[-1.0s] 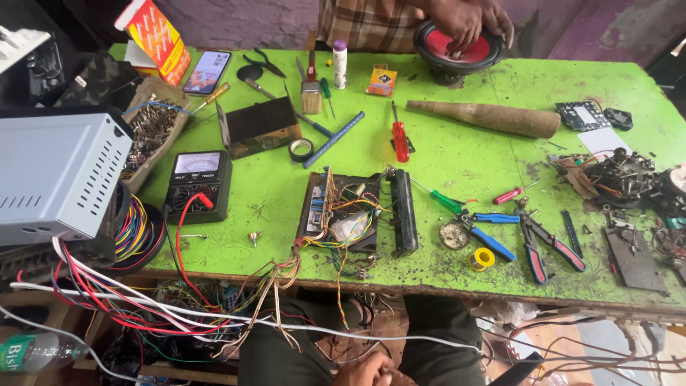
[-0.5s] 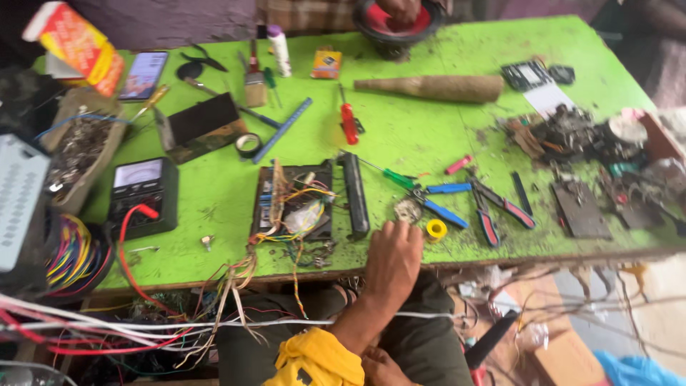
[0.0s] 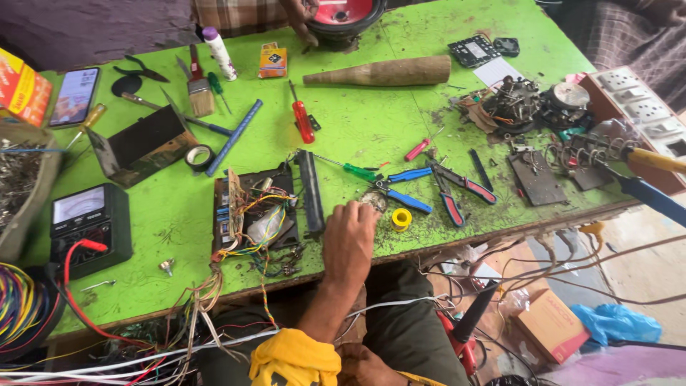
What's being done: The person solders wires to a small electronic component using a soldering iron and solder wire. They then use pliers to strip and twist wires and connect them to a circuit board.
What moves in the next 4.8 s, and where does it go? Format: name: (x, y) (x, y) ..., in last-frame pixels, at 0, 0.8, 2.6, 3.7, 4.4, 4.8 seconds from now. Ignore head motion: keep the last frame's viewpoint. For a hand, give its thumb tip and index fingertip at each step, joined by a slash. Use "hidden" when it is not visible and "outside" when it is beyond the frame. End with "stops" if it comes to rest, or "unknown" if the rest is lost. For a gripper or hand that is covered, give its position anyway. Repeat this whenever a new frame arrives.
red and black handled pliers: (451, 187) (451, 187) (400, 343) (333, 342) stops
left hand: (382, 215)/(369, 218) (343, 348)/(337, 339) (356, 335)/(356, 333) (319, 317)/(322, 305) stops
right hand: (323, 359)/(313, 349) (341, 373)/(343, 354) (402, 338)/(401, 328) (347, 356)/(346, 324) stops

